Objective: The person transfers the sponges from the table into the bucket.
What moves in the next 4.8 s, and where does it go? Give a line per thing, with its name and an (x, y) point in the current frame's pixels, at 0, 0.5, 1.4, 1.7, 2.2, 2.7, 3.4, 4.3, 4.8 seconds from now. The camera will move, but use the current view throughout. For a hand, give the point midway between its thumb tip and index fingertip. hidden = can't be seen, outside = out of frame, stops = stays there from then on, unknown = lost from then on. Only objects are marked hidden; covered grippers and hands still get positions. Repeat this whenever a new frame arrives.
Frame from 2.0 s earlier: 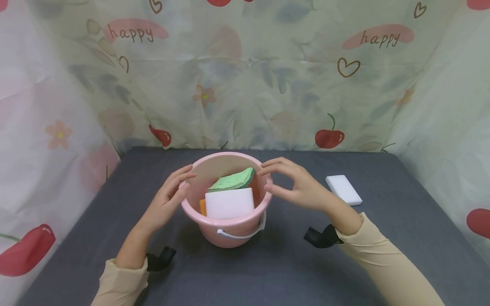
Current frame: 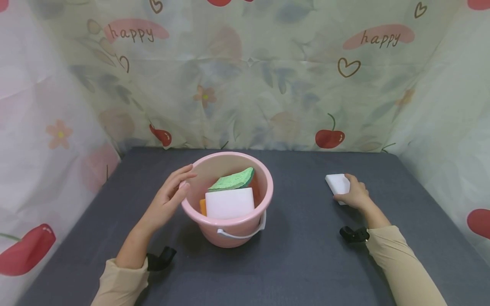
white rectangular sponge: (341, 189) (335, 180) (322, 164) (316, 160) (305, 157) (294, 156) (266, 157) (238, 166) (231, 168)
right hand: (337, 184) (332, 177) (320, 163) (315, 159) (305, 157) (293, 156) (269, 158) (241, 165) (235, 167)

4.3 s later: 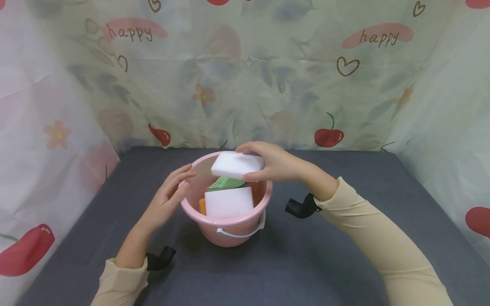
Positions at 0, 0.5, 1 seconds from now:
white rectangular sponge: (237, 166) (231, 167) (227, 170)
right hand: (240, 164) (234, 166) (229, 168)

